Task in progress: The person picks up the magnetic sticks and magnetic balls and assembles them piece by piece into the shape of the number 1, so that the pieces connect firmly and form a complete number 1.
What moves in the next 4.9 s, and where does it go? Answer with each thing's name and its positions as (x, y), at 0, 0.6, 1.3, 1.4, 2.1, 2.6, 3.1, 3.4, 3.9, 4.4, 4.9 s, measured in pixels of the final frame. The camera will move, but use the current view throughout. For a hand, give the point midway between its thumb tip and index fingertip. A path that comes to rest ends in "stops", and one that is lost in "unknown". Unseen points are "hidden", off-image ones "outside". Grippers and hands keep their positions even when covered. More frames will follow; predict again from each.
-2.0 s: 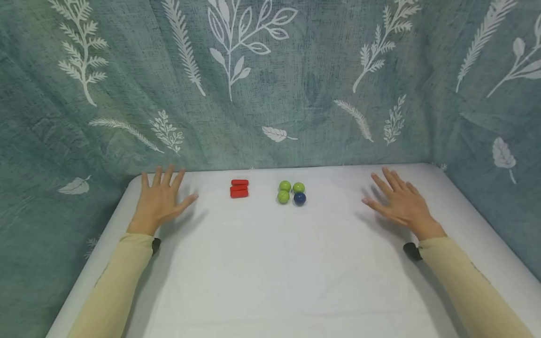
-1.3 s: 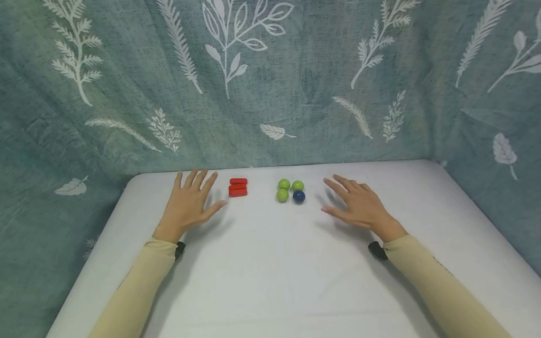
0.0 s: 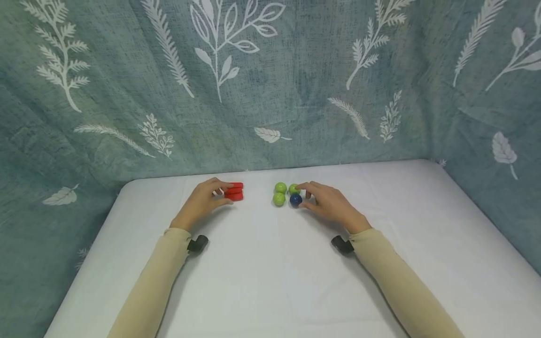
red magnetic stick: (234, 197) (233, 198) (233, 199) (233, 200) (233, 202) (235, 198) (242, 193) (252, 191) (278, 206) (281, 209) (283, 210)
blue magnetic ball: (296, 200) (296, 199) (295, 200) (295, 201) (295, 202) (297, 198) (296, 194) (295, 187) (289, 188) (286, 193) (286, 194)
left hand: (240, 194) (242, 198) (242, 200) (242, 201) (243, 201) (244, 198) (249, 194) (260, 193) (283, 206) (287, 207) (289, 207)
right hand: (303, 197) (301, 199) (300, 202) (300, 202) (300, 202) (301, 199) (301, 194) (301, 189) (295, 190) (291, 195) (290, 197)

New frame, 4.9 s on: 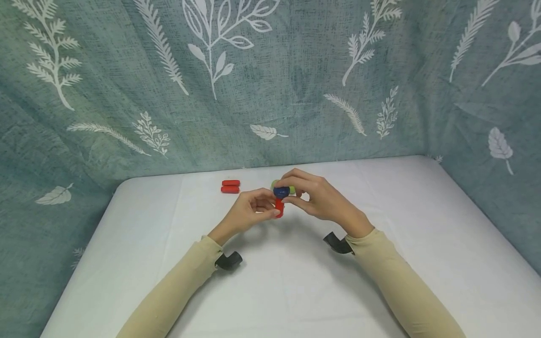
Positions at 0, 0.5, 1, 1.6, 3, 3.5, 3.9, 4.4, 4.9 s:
red magnetic stick: (279, 207) (279, 206) (278, 206) (273, 198) (266, 194) stops
blue magnetic ball: (281, 192) (281, 191) (279, 192) (273, 184) (267, 178) stops
left hand: (285, 205) (285, 205) (285, 204) (279, 198) (272, 193) stops
right hand: (286, 195) (285, 195) (284, 196) (293, 186) (296, 182) (295, 185) (296, 187) stops

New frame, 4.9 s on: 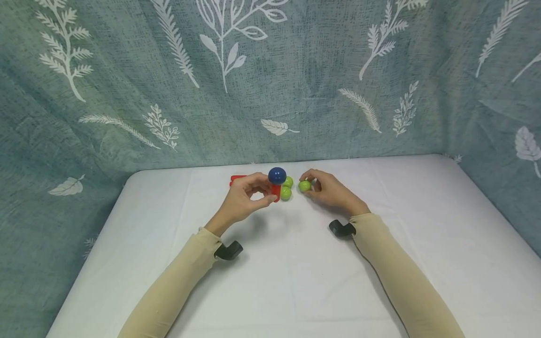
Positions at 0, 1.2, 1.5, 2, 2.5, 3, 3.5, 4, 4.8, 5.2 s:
red magnetic stick: (276, 192) (278, 173) (280, 174) (284, 176) stops
blue magnetic ball: (277, 176) (279, 156) (281, 158) (284, 160) stops
green magnetic ball: (305, 186) (292, 191) (289, 190) stops
left hand: (282, 192) (284, 175) (285, 175) (289, 176) stops
right hand: (308, 187) (297, 191) (293, 192) (291, 194) (291, 193) (291, 193) (297, 183) (294, 190) stops

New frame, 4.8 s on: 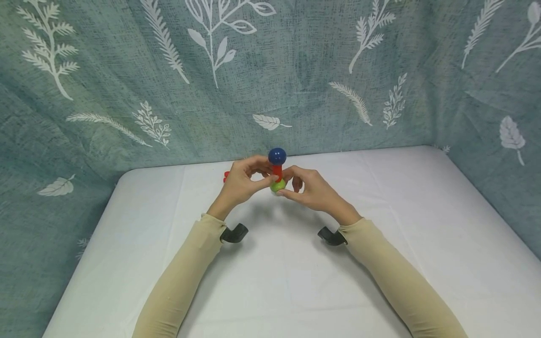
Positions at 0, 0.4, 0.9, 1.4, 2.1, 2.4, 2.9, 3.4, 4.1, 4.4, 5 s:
red magnetic stick: (226, 180) (226, 180) (226, 180) (226, 180) (226, 180) (226, 180) (226, 180) (233, 180) (240, 182) (261, 183) (270, 199)
left hand: (282, 172) (283, 172) (283, 173) (284, 173) (285, 173) (268, 164) (233, 174) (237, 178) (247, 183) (266, 184) (278, 198)
right hand: (284, 186) (286, 184) (285, 187) (294, 161) (286, 162) stops

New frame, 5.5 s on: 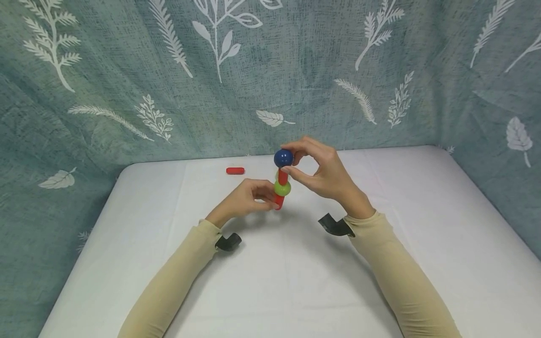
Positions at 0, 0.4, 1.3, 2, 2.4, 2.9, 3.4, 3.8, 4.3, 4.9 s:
red magnetic stick: (283, 177) (282, 177) (283, 176) (283, 177) (283, 176) (283, 177) (280, 185) (281, 187) (276, 192) (276, 189)
blue magnetic ball: (283, 159) (282, 158) (285, 156) (284, 157) (284, 156) (284, 157) (278, 165) (281, 167) (277, 173) (276, 173)
green magnetic ball: (282, 188) (282, 188) (282, 189) (282, 189) (283, 190) (282, 194) (281, 204) (281, 205) (275, 210) (276, 206)
red magnetic stick: (279, 201) (280, 202) (282, 202) (282, 202) (282, 204) (282, 211) (280, 224) (279, 226) (273, 230) (273, 225)
left hand: (283, 200) (285, 201) (288, 200) (287, 200) (288, 202) (290, 203) (288, 214) (287, 215) (277, 216) (278, 219)
right hand: (289, 161) (288, 161) (290, 159) (289, 160) (290, 158) (291, 159) (283, 165) (285, 168) (282, 174) (282, 172)

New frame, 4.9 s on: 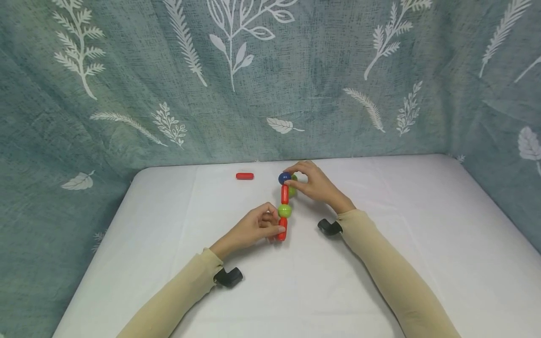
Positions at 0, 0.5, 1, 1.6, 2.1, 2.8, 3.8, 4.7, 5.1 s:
red magnetic stick: (285, 194) (282, 194) (279, 194) (279, 194) (280, 193) (280, 193) (277, 191) stops
blue magnetic ball: (285, 178) (280, 180) (278, 181) (279, 182) (279, 181) (279, 181) (275, 179) stops
green magnetic ball: (285, 210) (282, 209) (281, 208) (280, 207) (280, 207) (280, 207) (280, 206) (279, 202) (277, 202)
red magnetic stick: (282, 229) (282, 227) (280, 224) (279, 223) (280, 222) (280, 222) (279, 221) (279, 218) (276, 218)
green magnetic ball: (292, 192) (292, 192) (292, 192) (292, 192) (292, 192) (289, 190) (299, 225) (286, 238) (283, 237)
left hand: (287, 223) (292, 221) (291, 219) (291, 218) (282, 207) (284, 218) (284, 216) (284, 209) (283, 204)
right hand: (290, 178) (286, 180) (285, 180) (291, 180) (297, 185) (294, 189) (303, 223) (290, 236) (288, 235)

